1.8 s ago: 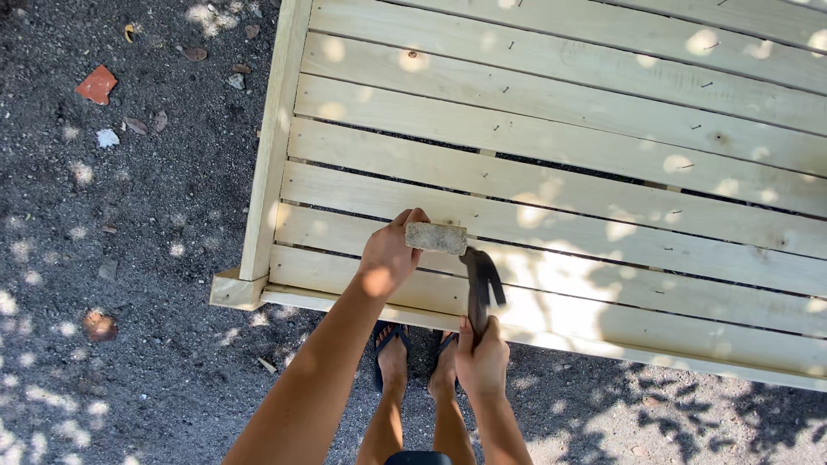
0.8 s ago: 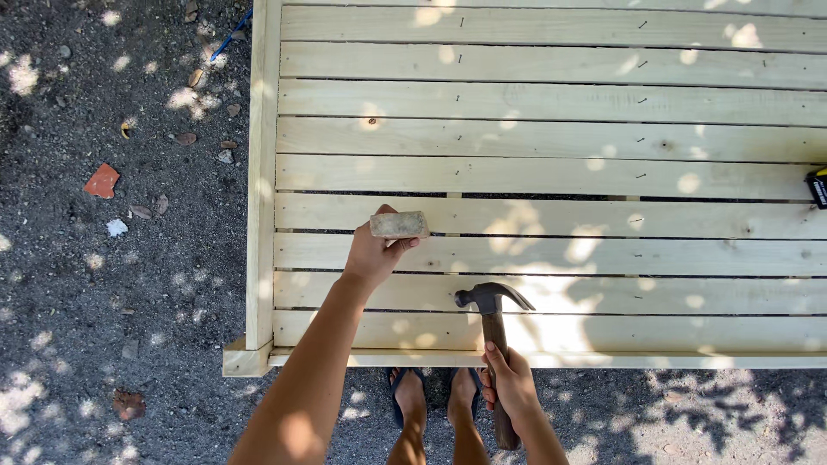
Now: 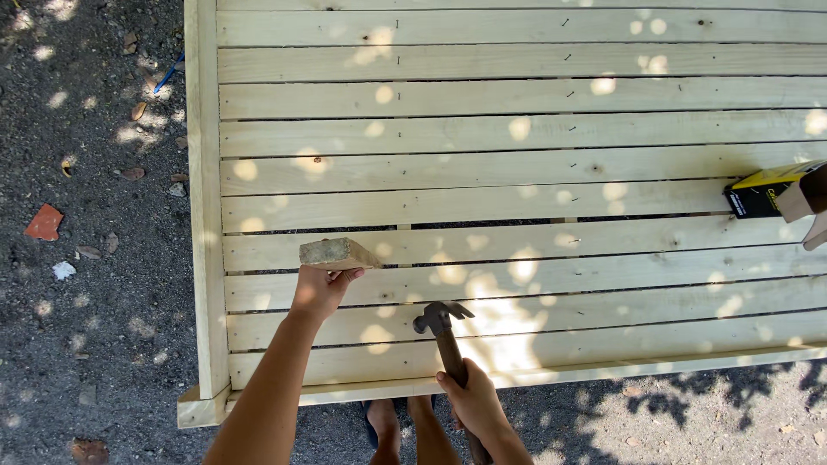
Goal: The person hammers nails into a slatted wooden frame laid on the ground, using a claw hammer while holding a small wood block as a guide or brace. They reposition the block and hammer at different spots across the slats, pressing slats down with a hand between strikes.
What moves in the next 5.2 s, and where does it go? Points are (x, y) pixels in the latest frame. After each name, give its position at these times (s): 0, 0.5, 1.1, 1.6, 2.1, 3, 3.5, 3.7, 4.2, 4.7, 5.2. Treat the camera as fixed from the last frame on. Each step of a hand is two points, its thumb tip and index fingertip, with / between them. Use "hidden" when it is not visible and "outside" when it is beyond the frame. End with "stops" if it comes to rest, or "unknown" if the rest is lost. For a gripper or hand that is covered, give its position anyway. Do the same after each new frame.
claw hammer with wooden handle: (451, 359) (468, 309) (472, 305) (471, 304) (470, 303) (450, 335) (449, 325) (469, 309) (484, 321) (450, 315) (494, 295)
small wedge-shaped wood block: (336, 254) (346, 258) (367, 273) (371, 294) (369, 295) (376, 294) (384, 288) (385, 286) (387, 283) (381, 281) (358, 256)
left hand: (366, 266)/(357, 253) (368, 267)/(361, 255) (375, 280)/(370, 265) (371, 293)/(367, 276) (377, 291)/(367, 275) (387, 296)/(371, 275) (388, 288)/(375, 269) (387, 287)/(375, 268) (384, 284)/(377, 266) (381, 283)/(374, 267) (380, 265)/(374, 252)
right hand: (439, 372)/(449, 381) (458, 314)/(463, 328) (462, 312)/(468, 323) (462, 310)/(466, 322) (458, 307)/(464, 327) (443, 349)/(456, 344) (444, 337)/(455, 335) (457, 334)/(467, 331) (463, 333)/(467, 322) (446, 329)/(459, 332) (482, 299)/(484, 316)

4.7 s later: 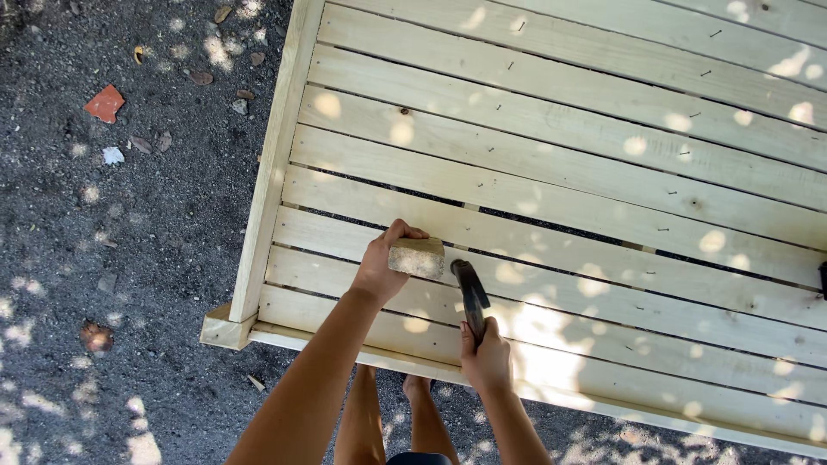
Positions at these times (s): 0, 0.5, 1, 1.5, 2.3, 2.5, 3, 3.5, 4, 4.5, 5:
claw hammer with wooden handle: (473, 310) (523, 303) (502, 297) (511, 253) (493, 255) (510, 255) (507, 255) (507, 268) (506, 302) (485, 288) (490, 289)
small wedge-shaped wood block: (416, 257) (404, 226) (424, 205) (435, 214) (424, 208) (429, 206) (433, 212) (437, 210) (428, 212) (438, 216) (441, 219)
left hand: (415, 259)/(414, 241) (423, 241)/(422, 225) (428, 217)/(419, 197) (434, 217)/(428, 198) (442, 218)/(427, 201) (445, 216)/(429, 196) (451, 219)/(435, 200) (443, 217)/(431, 200) (435, 218)/(421, 201) (441, 220)/(429, 199) (440, 221)/(430, 200)
right hand: (465, 323)/(476, 329) (511, 304)/(506, 321) (494, 302)/(491, 321) (499, 278)/(505, 272) (499, 292)/(505, 300) (507, 290)/(507, 298) (509, 285)/(510, 302) (498, 302)/(489, 305) (496, 302)/(492, 319) (475, 297)/(479, 311) (477, 301)/(481, 314)

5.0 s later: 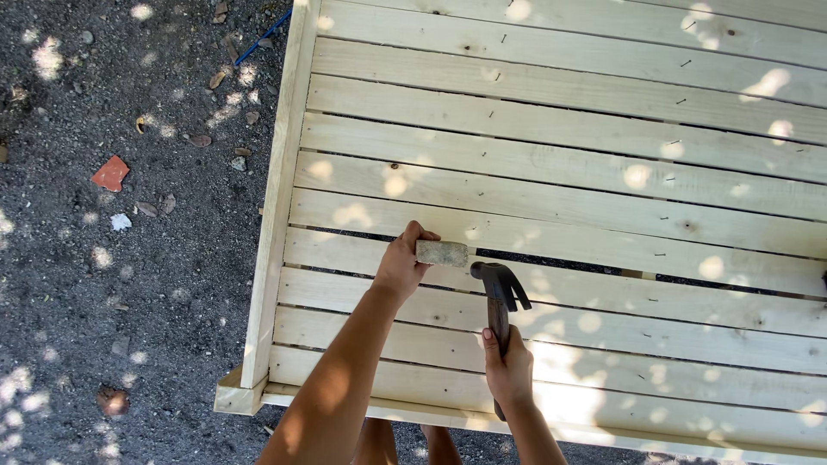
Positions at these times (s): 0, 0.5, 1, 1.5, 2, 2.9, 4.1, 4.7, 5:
claw hammer with wooden handle: (498, 316) (500, 317) (500, 321) (512, 309) (529, 315) (486, 307) (547, 240) (519, 242) (510, 241)
small wedge-shaped wood block: (442, 253) (445, 257) (444, 267) (446, 266) (445, 262) (431, 246) (430, 202) (447, 224) (442, 221)
left hand: (441, 254)/(429, 236) (437, 256)/(429, 239) (435, 262)/(429, 246) (436, 264)/(429, 245) (432, 260)/(428, 243) (432, 256)/(431, 237) (435, 218)/(429, 205) (445, 231)/(437, 216) (441, 228)/(433, 215)
right hand: (486, 330)/(492, 341) (487, 333)/(494, 341) (487, 340)/(497, 346) (494, 333)/(500, 334) (503, 340)/(506, 341) (473, 311)/(478, 326) (530, 266)/(524, 271) (518, 270)/(532, 279) (515, 274)/(531, 280)

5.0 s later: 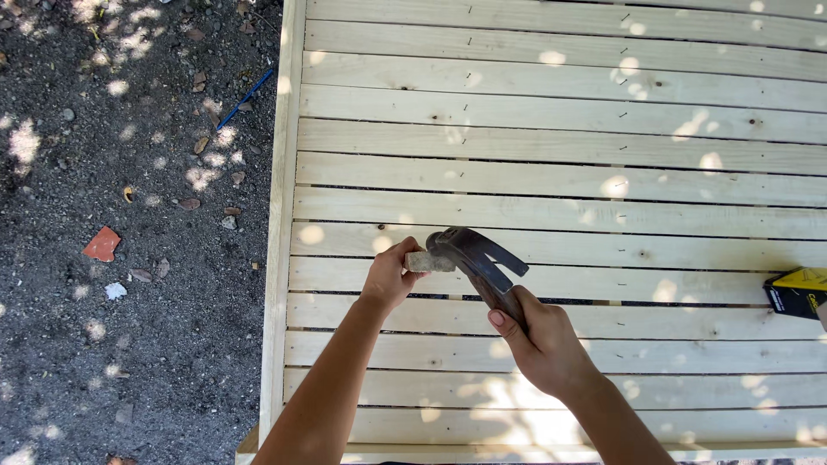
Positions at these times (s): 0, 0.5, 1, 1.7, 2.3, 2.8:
claw hammer with wooden handle: (491, 284) (515, 299) (535, 320) (531, 305) (497, 354) (493, 355)
small wedge-shaped wood block: (428, 262) (430, 266) (432, 270) (441, 273) (408, 278) (389, 277)
left hand: (428, 269)/(420, 258) (427, 274)/(421, 259) (426, 274)/(422, 259) (427, 273)/(426, 258) (406, 278)/(406, 262) (393, 285)/(397, 267)
right hand: (499, 316)/(513, 318) (508, 339)/(519, 350) (514, 350)/(514, 347) (525, 325)/(519, 341) (498, 348)/(486, 367) (495, 346)/(480, 369)

